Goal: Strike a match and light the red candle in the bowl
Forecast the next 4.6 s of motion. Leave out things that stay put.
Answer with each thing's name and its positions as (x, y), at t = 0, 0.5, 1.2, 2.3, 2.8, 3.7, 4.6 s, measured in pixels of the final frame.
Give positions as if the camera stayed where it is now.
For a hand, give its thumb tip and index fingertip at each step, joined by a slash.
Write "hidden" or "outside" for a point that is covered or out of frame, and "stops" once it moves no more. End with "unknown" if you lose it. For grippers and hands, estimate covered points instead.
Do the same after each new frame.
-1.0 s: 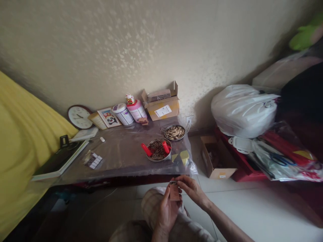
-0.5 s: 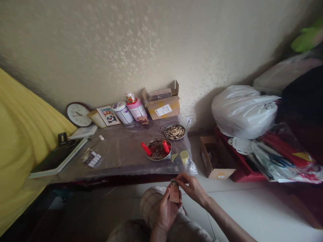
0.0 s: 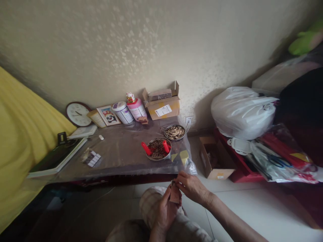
small brown matchbox: (175, 194) (173, 193) (174, 193) (175, 191) (172, 189) (174, 187) (174, 183)
wooden matchstick: hidden hidden (177, 179) (185, 174) (185, 180) (179, 182) (179, 180)
left hand: (170, 187)/(174, 184) (169, 188)/(173, 182) (170, 189)/(171, 179) (173, 192)/(175, 186) (166, 186)/(170, 183) (167, 185)/(172, 181) (170, 186)/(171, 181)
right hand: (178, 182)/(178, 185) (179, 182)/(179, 185) (180, 180)/(181, 184) (188, 173)/(188, 175) (188, 180)/(187, 183) (183, 182)/(181, 184) (183, 182)/(181, 182)

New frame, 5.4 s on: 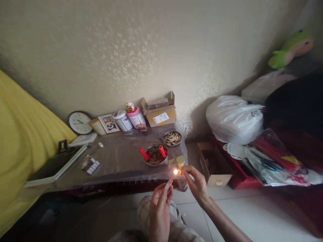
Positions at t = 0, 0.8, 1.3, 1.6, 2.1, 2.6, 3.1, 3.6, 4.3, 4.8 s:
small brown matchbox: (168, 185) (172, 193) stops
wooden matchstick: (179, 172) (180, 158) (174, 156) (171, 155) (168, 152) (166, 149) (164, 146) stops
left hand: (164, 187)/(167, 183) (166, 193)/(168, 189) (168, 197)/(169, 192) stops
right hand: (184, 171)/(182, 173) (185, 160)/(184, 162) (180, 157)/(178, 160) (176, 155)/(174, 158) (172, 153)/(170, 154) (171, 150)/(170, 152) (170, 146)/(169, 147) (167, 145)/(167, 146) stops

